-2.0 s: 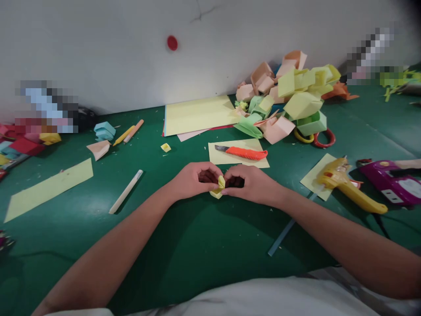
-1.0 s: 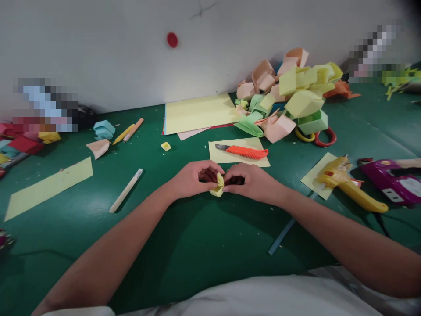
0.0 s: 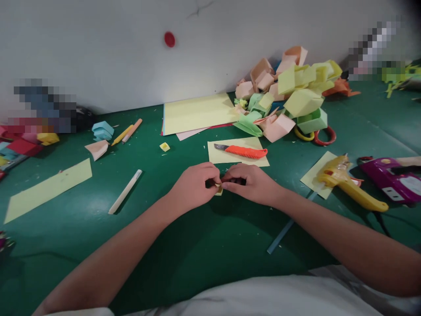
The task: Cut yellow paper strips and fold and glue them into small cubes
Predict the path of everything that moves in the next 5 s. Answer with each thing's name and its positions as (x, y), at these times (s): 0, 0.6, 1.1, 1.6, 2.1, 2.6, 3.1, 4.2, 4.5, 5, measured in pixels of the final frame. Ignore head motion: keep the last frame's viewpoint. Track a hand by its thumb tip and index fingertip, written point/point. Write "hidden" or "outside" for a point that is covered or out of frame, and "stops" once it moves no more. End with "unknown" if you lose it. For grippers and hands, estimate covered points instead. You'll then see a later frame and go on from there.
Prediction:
open yellow paper cube: (219, 190) (216, 195) (217, 197) (222, 185) (227, 187) (227, 185) (228, 180) (231, 175) (229, 181) (230, 183)
left hand: (214, 186)/(217, 189) (217, 197)/(220, 191) (217, 195)/(214, 194) (218, 180)/(217, 185) (222, 179)/(224, 184) (222, 177)/(228, 176) (221, 177)/(224, 174) (223, 181)/(225, 170) (226, 185)/(227, 179) (227, 188)/(228, 182)
right hand: (222, 185)/(223, 187) (218, 190)/(225, 192) (220, 192)/(225, 193) (223, 180)/(217, 179) (226, 184)/(219, 176) (226, 183)/(218, 178) (228, 176)/(221, 178) (236, 164)/(222, 170) (233, 181)/(231, 184) (235, 184)/(234, 187)

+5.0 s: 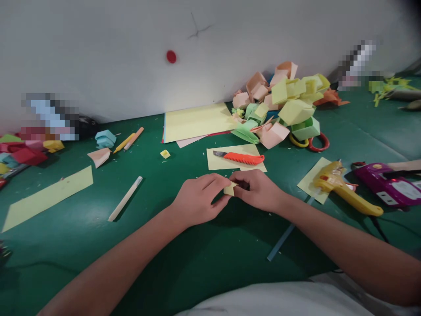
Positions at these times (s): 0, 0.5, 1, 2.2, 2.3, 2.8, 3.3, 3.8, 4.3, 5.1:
open yellow paper cube: (230, 189) (226, 182) (224, 177) (226, 184) (227, 187) (229, 190) (221, 177) (212, 171) (183, 188) (217, 202)
smaller yellow paper cube: (165, 154) (165, 154) (165, 154) (165, 154) (165, 154) (165, 154) (165, 154) (165, 154) (165, 154) (227, 185)
left hand: (226, 194)/(227, 188) (220, 190)/(224, 178) (220, 185)/(227, 170) (226, 189)/(235, 170) (227, 192)/(239, 173) (227, 194)/(240, 180) (222, 183)/(226, 172) (217, 176)/(220, 164) (182, 195)/(184, 186) (216, 208)/(216, 198)
right hand: (234, 190)/(233, 193) (228, 185)/(227, 188) (229, 178)/(231, 189) (229, 181)/(228, 180) (229, 184)/(231, 183) (236, 187)/(235, 184) (231, 182)/(225, 170) (234, 179)/(228, 170) (177, 161)/(166, 152) (227, 188)/(218, 183)

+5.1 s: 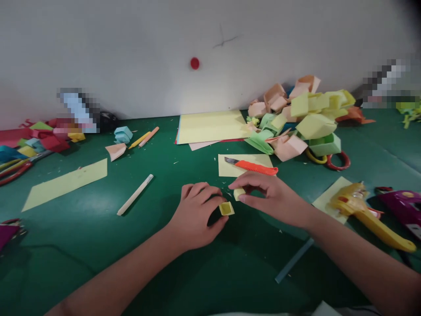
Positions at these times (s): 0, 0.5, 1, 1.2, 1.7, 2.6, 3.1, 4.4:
open yellow paper cube: (226, 209) (222, 203) (220, 203) (221, 201) (221, 201) (224, 201) (226, 202) (222, 200)
smaller yellow paper cube: (239, 193) (226, 200) (221, 202) (223, 199) (222, 199) (226, 198) stops
left hand: (225, 216)/(226, 205) (218, 209)/(224, 205) (220, 210)/(223, 202) (220, 209)/(223, 203) (223, 208)/(223, 200) (219, 207)/(219, 199) (219, 205)/(223, 204) (222, 208)/(222, 193)
right hand: (240, 197)/(231, 190) (232, 205)/(230, 202) (227, 209)/(224, 207) (228, 207)/(227, 204) (227, 204)/(228, 204) (232, 200)/(226, 197) (234, 201)/(226, 199) (233, 202)/(221, 190)

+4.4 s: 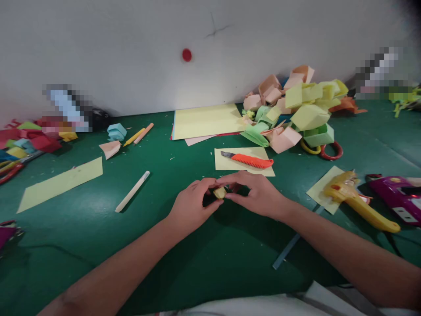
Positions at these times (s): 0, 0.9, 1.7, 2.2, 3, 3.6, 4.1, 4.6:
open yellow paper cube: (219, 193) (221, 195) (183, 172) (166, 163) stops
smaller yellow paper cube: (222, 190) (235, 179) (232, 181) (191, 187) (179, 182) stops
small yellow paper sheet: (243, 161) (243, 161) (243, 161) (243, 161) (238, 160) (228, 156) (219, 158) (220, 157)
left hand: (219, 201)/(218, 187) (215, 198)/(219, 189) (178, 173)/(184, 167) (163, 165)/(160, 151) (238, 189)/(237, 168) (215, 173)/(221, 167) (217, 178)/(223, 170) (216, 177)/(223, 168)
right hand: (229, 194)/(217, 183) (241, 181)/(232, 174) (239, 180)/(230, 176) (198, 188)/(187, 179) (253, 159)/(241, 152) (259, 156)/(248, 152) (255, 161)/(243, 156) (255, 161)/(244, 157)

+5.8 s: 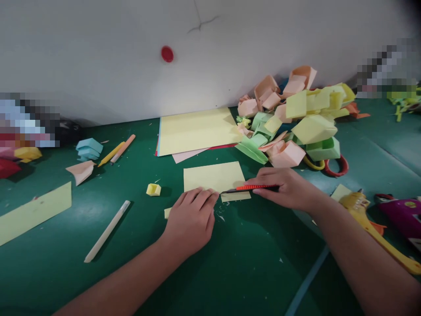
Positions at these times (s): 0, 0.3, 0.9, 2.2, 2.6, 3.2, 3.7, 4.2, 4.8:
orange utility knife: (251, 188) (250, 187) (251, 186) (254, 185) (255, 185) (256, 185) (257, 185) (259, 184) (261, 183)
right hand: (256, 189)/(242, 183) (256, 189)/(244, 184) (257, 188)/(244, 182) (258, 187)/(247, 182) (259, 187)/(247, 182) (261, 187)/(249, 182) (262, 188)/(250, 183) (263, 188)/(251, 183) (265, 188)/(254, 183)

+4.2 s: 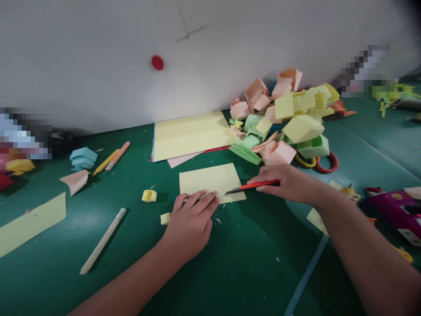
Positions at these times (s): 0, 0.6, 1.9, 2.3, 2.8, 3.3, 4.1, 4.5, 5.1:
orange utility knife: (253, 185) (255, 184) (261, 183) (262, 183) (266, 183) (270, 182) (274, 182) (278, 174) (251, 165)
left hand: (208, 213)/(221, 199) (208, 213)/(221, 200) (209, 212)/(220, 199) (209, 213)/(221, 199) (209, 213)/(221, 199) (208, 213)/(220, 199) (209, 212)/(220, 199) (209, 214)/(221, 201) (210, 219)/(227, 211)
right hand: (257, 189)/(246, 184) (259, 188)/(249, 184) (263, 187)/(253, 183) (266, 187)/(255, 182) (269, 187)/(258, 182) (273, 187)/(263, 181) (276, 186)/(267, 182) (277, 179)/(270, 172) (251, 171)/(248, 159)

